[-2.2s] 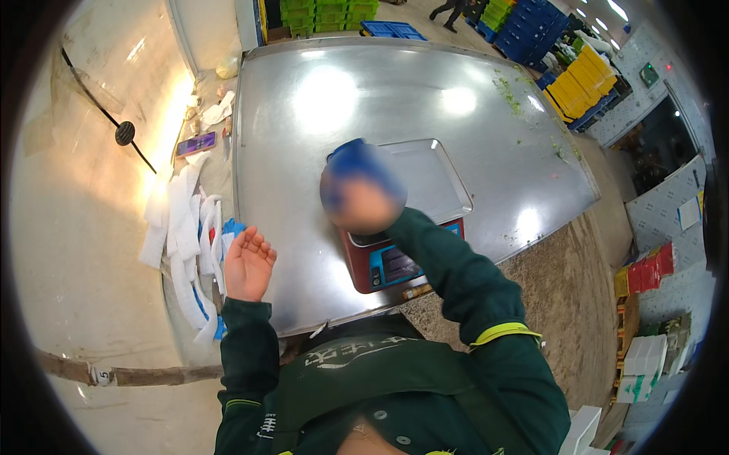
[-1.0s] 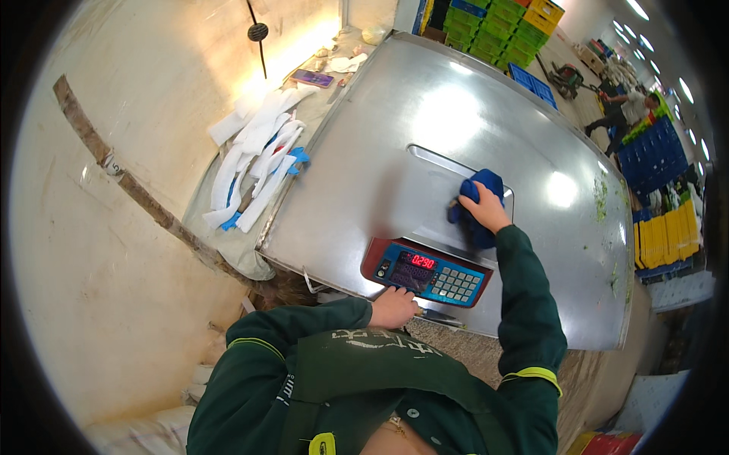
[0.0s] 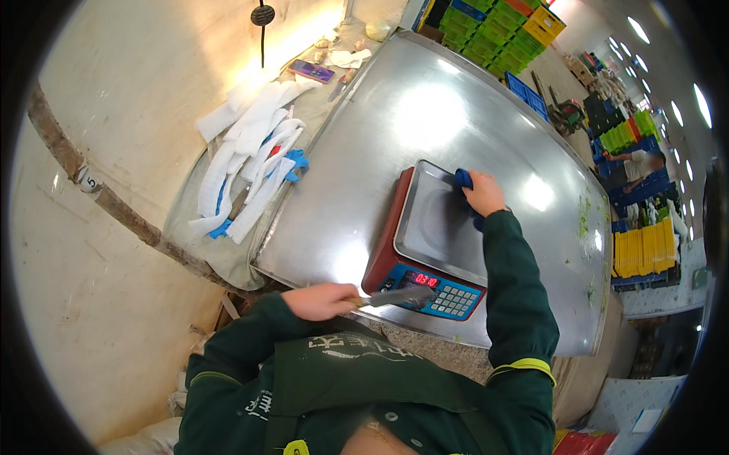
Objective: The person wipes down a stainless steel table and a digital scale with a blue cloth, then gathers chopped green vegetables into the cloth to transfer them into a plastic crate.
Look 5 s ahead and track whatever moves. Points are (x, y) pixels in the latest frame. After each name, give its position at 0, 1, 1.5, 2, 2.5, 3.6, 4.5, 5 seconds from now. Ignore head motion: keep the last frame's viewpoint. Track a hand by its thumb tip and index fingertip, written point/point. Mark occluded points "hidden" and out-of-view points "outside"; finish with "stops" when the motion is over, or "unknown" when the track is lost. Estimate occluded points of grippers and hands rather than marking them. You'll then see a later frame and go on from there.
blue cloth: (469, 193) (356, 246) (431, 329) (421, 243) (443, 279) (500, 327) stops
wooden-handled knife: (378, 299) (305, 203) (325, 219) stops
left hand: (353, 308)/(357, 305) (304, 225)/(301, 219) (344, 240)/(345, 232) (362, 232)/(365, 233) (373, 228)/(382, 236) (365, 226)/(374, 234) (364, 228)/(374, 235) (360, 210)/(371, 219)
right hand: (466, 188)/(468, 177) (333, 282)/(332, 258) (435, 330)/(430, 320) (425, 275)/(416, 257) (439, 312)/(438, 299) (491, 313)/(502, 305) (465, 302)/(473, 294) (473, 288)/(469, 282)

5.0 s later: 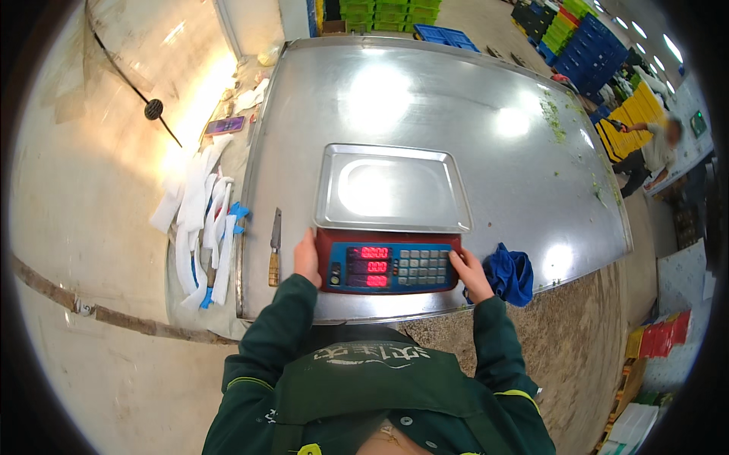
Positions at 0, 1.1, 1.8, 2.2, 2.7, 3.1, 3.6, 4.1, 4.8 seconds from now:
blue cloth: (508, 274) (531, 254) (492, 224) (522, 207) (444, 285) (589, 225) (446, 244) (544, 184) (527, 159)
red digital scale with steel tray: (391, 218) (345, 185) stops
left hand: (309, 229)/(325, 232) (271, 243)/(269, 235) (336, 329)/(329, 320) (343, 312)/(338, 303) (320, 323)/(314, 313) (331, 299)/(328, 290) (347, 286)/(346, 278) (384, 305)/(374, 300) (388, 301)/(372, 301)
right hand: (452, 253)/(450, 247) (531, 264)/(536, 256) (488, 241)/(484, 227) (527, 204)/(521, 188) (453, 301)/(439, 301) (587, 226)/(583, 219) (424, 270)/(421, 247) (533, 188)/(536, 181) (522, 182)/(518, 172)

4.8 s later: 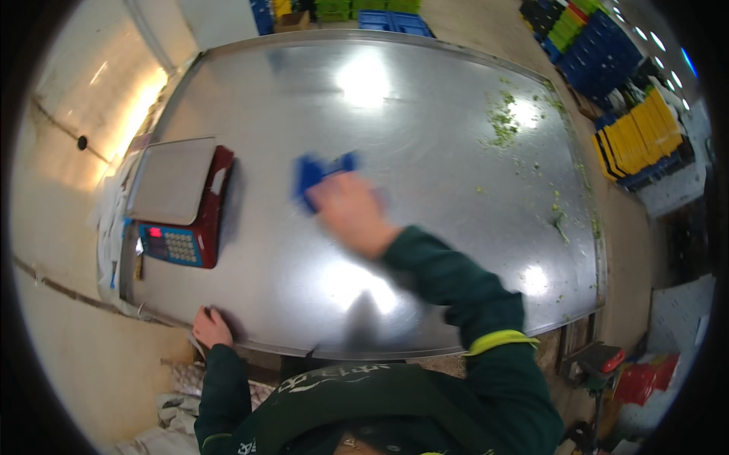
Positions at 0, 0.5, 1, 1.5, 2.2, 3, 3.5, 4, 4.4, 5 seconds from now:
blue cloth: (326, 180) (411, 151) (508, 175) (320, 239) (245, 282) (442, 294) (367, 324) (473, 315) (516, 312) (566, 298)
left hand: (214, 312)/(202, 307) (211, 317)/(200, 314) (215, 313)/(204, 310) (217, 311)/(206, 306) (214, 303)/(205, 297) (213, 300)/(203, 290) (361, 340)/(365, 323) (469, 336)/(471, 321) (506, 328)/(514, 321) (560, 309)/(569, 303)
right hand: (327, 214)/(320, 199) (392, 161)/(397, 147) (504, 173)/(515, 164) (326, 261)/(324, 252) (250, 297)/(250, 284) (443, 302)/(445, 284) (393, 341)/(387, 329) (494, 326)/(486, 317) (536, 324)/(528, 317) (582, 309)/(578, 305)

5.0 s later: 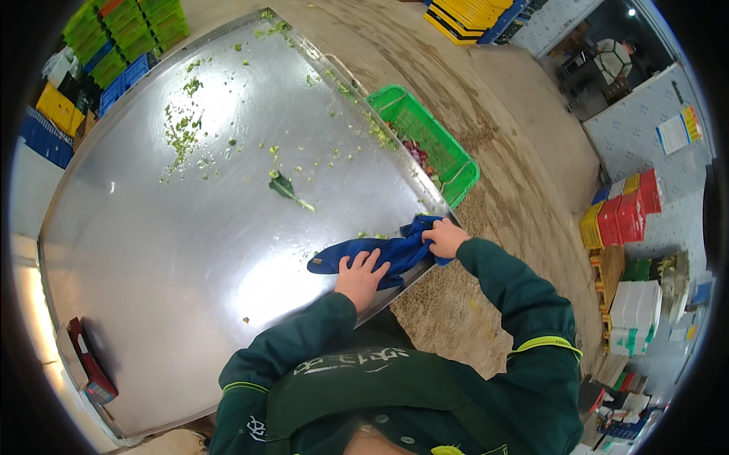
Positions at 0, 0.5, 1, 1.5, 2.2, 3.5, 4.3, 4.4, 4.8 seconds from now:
blue cloth: (385, 254) (332, 152) (308, 77) (267, 226) (265, 337) (285, 131) stops
left hand: (374, 281)/(386, 265) (323, 175)/(329, 160) (265, 92)/(273, 78) (187, 251)/(200, 233) (258, 350)/(226, 333) (268, 155)/(235, 143) (350, 176)/(333, 165) (385, 176)/(366, 170) (375, 194)/(366, 188)
right hand: (432, 247)/(425, 243) (353, 139)/(351, 136) (346, 66)/(331, 63) (332, 208)/(304, 201) (315, 328)/(298, 323) (318, 104)/(313, 91) (521, 303)/(520, 307) (536, 288)/(534, 292) (552, 201)/(550, 202)

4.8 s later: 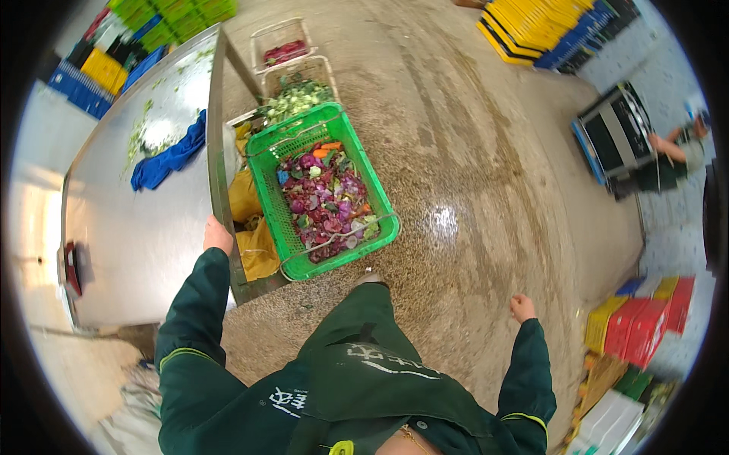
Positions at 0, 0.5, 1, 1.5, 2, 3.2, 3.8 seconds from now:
left hand: (224, 227)/(219, 220) (229, 242)/(217, 234) (259, 267)/(243, 269) (325, 221)/(326, 229) (281, 66)/(288, 72) (286, 9)/(288, 10) (284, 2)/(286, 3)
right hand: (512, 303)/(512, 303) (525, 210)/(524, 210) (529, 129)/(530, 132) (390, 4)/(389, 5) (427, 16)/(429, 18) outside (202, 17)/(200, 23)

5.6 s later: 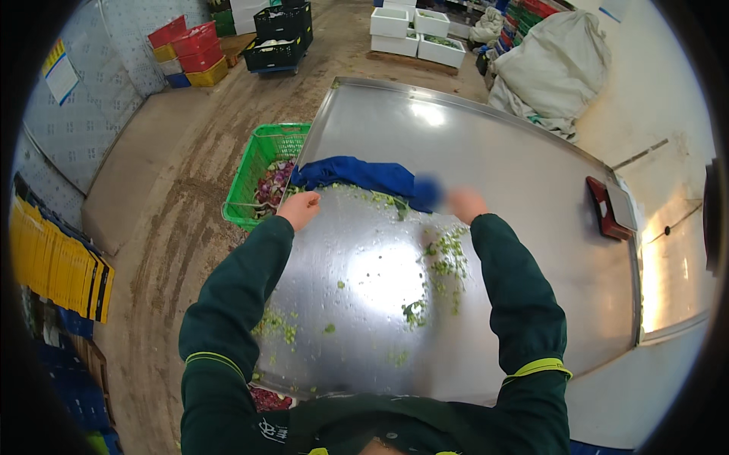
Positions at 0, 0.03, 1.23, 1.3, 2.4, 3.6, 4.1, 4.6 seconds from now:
blue cloth: (364, 176) (364, 176) (398, 169) (404, 172) (367, 293) (363, 166) (355, 242) (376, 324)
chopped green vegetable scraps: (442, 259) (442, 259) (442, 259) (442, 259) (379, 331) (371, 331) (371, 331) (376, 352)
left hand: (317, 208)/(317, 199) (317, 203)/(318, 194) (376, 179)/(377, 163) (382, 182)/(384, 169) (311, 285)/(318, 269) (307, 164)/(321, 157) (281, 266)/(301, 250) (290, 344)/(306, 335)
right hand: (447, 204)/(447, 199) (443, 201)/(442, 194) (462, 179)/(450, 172) (473, 189)/(462, 180) (449, 336)/(442, 329) (416, 190)/(411, 180) (422, 263)/(413, 246) (441, 337)/(430, 325)

